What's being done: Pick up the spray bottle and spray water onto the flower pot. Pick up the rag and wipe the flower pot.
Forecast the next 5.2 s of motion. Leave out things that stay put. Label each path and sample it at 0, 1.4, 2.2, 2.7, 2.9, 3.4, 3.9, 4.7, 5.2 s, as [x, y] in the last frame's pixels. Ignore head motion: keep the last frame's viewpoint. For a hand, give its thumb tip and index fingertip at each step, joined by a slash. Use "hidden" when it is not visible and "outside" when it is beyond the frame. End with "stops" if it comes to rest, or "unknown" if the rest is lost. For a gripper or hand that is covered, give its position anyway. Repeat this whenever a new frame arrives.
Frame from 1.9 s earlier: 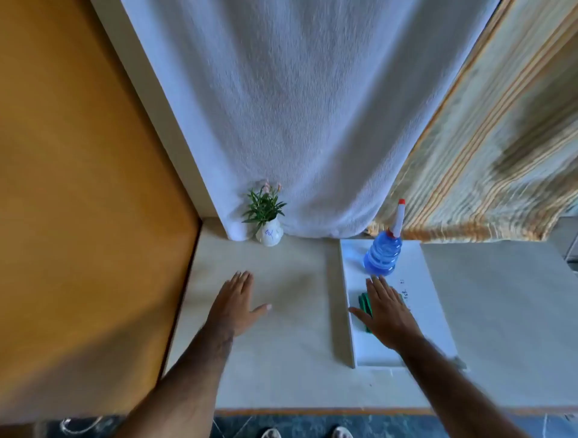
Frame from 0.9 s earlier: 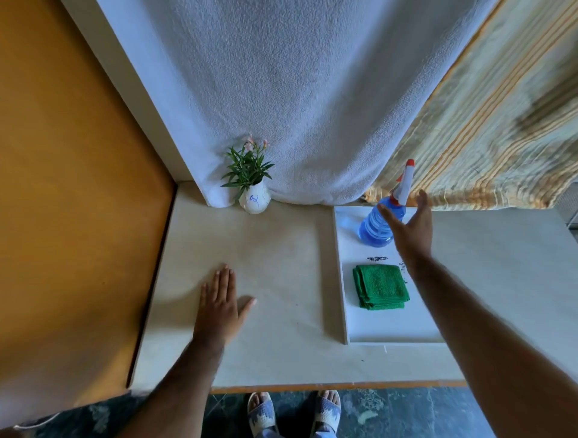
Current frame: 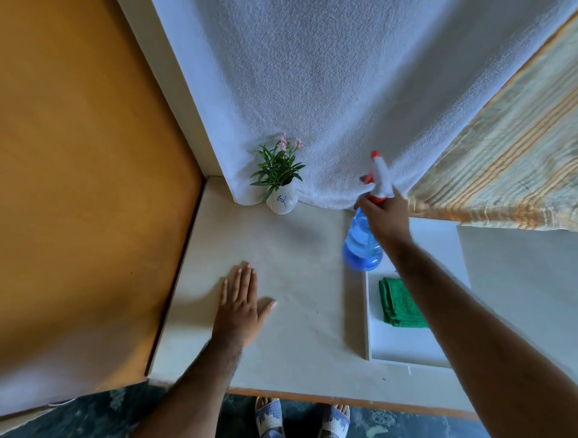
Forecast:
blue spray bottle: [368, 226] [316, 260] [411, 217] [410, 227] [416, 224] stops
folded green rag: [404, 303] [404, 303] [404, 303] [404, 303] [404, 303] [404, 303] [383, 285] [270, 211] [277, 219]
right hand: [360, 204]/[361, 187] [295, 227]/[300, 231] [415, 179]/[430, 181] [403, 198]/[424, 193] [403, 230]/[431, 216] [402, 333]/[408, 290] [397, 308]/[385, 276] [284, 220]/[270, 206] [291, 229]/[276, 217]

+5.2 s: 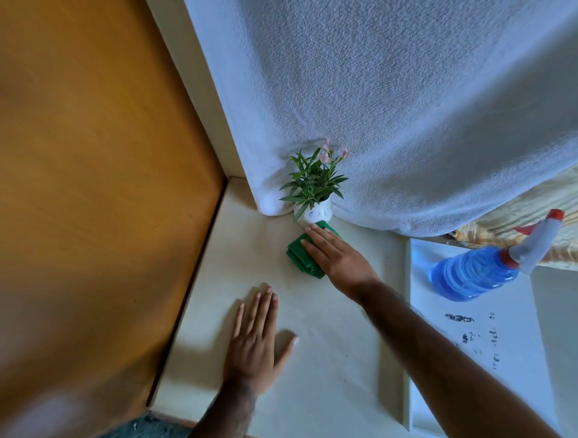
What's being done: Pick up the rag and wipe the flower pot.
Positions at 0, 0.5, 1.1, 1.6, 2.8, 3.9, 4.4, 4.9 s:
folded green rag: [312, 249] [305, 248] [310, 248] [314, 236] [304, 243] [312, 250] [321, 236] [334, 252]
right hand: [323, 252]/[307, 237] [331, 249]/[303, 234] [326, 248]/[304, 237] [339, 241]/[311, 220] [313, 243]/[297, 234] [325, 249]/[306, 238] [338, 240]/[322, 222] [355, 261]/[333, 237]

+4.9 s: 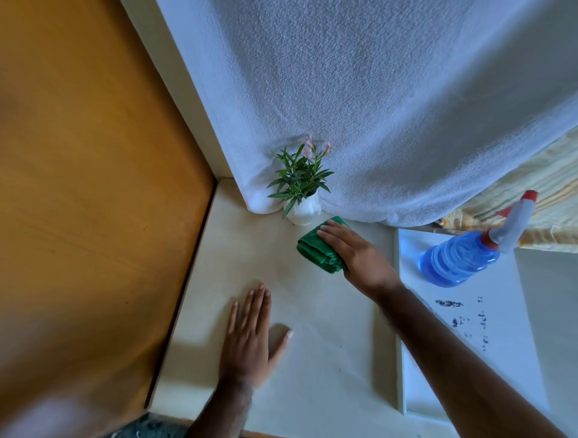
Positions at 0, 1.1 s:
folded green rag: [323, 245] [454, 343]
right hand: [345, 253]/[323, 231] [430, 364]/[456, 325]

